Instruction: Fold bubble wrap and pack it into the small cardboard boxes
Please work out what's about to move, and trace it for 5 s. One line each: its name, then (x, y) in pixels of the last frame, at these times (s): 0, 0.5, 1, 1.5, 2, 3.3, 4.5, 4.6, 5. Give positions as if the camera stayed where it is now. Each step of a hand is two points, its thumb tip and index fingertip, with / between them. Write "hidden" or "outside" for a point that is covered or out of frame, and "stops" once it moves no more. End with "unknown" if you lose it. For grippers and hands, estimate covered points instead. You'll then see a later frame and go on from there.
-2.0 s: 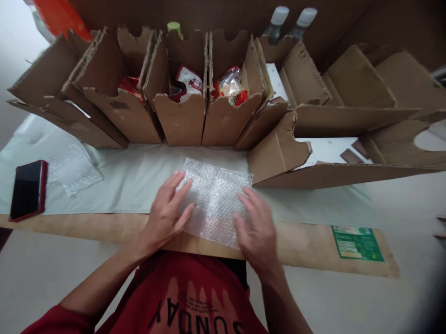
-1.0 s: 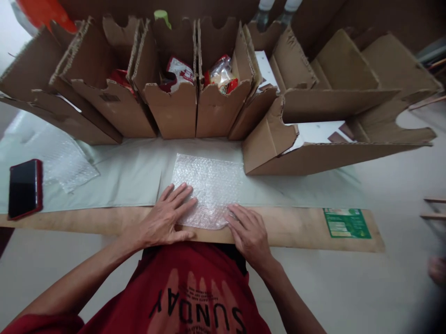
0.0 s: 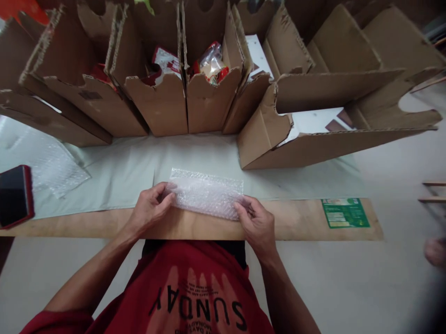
clear bubble wrap sheet: (206, 194) (206, 191) (204, 190) (188, 190) (186, 183) (187, 178) (188, 179) (188, 178) (190, 176)
left hand: (173, 195)/(176, 191) (174, 187)/(175, 177) (175, 178)/(170, 160) (160, 194)/(156, 174) (172, 206)/(167, 181) (171, 204)/(179, 194) (176, 203)/(183, 193) (176, 199)/(182, 190) (179, 187)/(183, 179)
right hand: (235, 203)/(235, 200) (235, 189)/(238, 184) (234, 182)/(234, 184) (216, 170)/(213, 166) (192, 159)/(185, 149) (192, 209)/(185, 202) (194, 201)/(189, 198) (194, 199)/(190, 196) (197, 201)/(195, 190)

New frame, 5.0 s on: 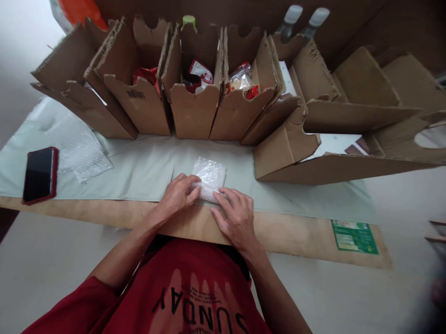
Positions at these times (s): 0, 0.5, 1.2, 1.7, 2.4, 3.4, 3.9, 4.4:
clear bubble wrap sheet: (208, 179) (210, 181) (208, 181) (197, 198) (216, 208) (410, 143) (402, 149) (390, 158)
left hand: (197, 188)/(200, 181) (195, 196)/(206, 187) (193, 189)/(189, 181) (204, 203)/(203, 187) (220, 204)/(215, 193) (237, 192)/(239, 189) (238, 197)/(243, 193) (238, 197)/(242, 194)
right hand: (213, 204)/(213, 193) (217, 196)/(211, 189) (217, 188)/(215, 181) (212, 213)/(210, 204) (224, 222)/(219, 208) (434, 146)/(429, 135) (397, 155)/(383, 144) (380, 153)/(373, 159)

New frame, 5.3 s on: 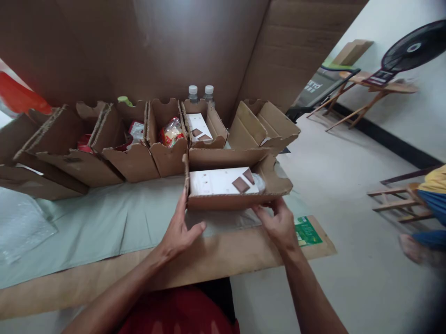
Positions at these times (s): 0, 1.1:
clear bubble wrap sheet: (259, 183) (214, 201)
open cardboard box with white carton: (233, 182) (189, 198)
left hand: (197, 228)/(185, 198) (157, 251)/(144, 215)
right hand: (251, 203)/(258, 200) (213, 224)/(221, 215)

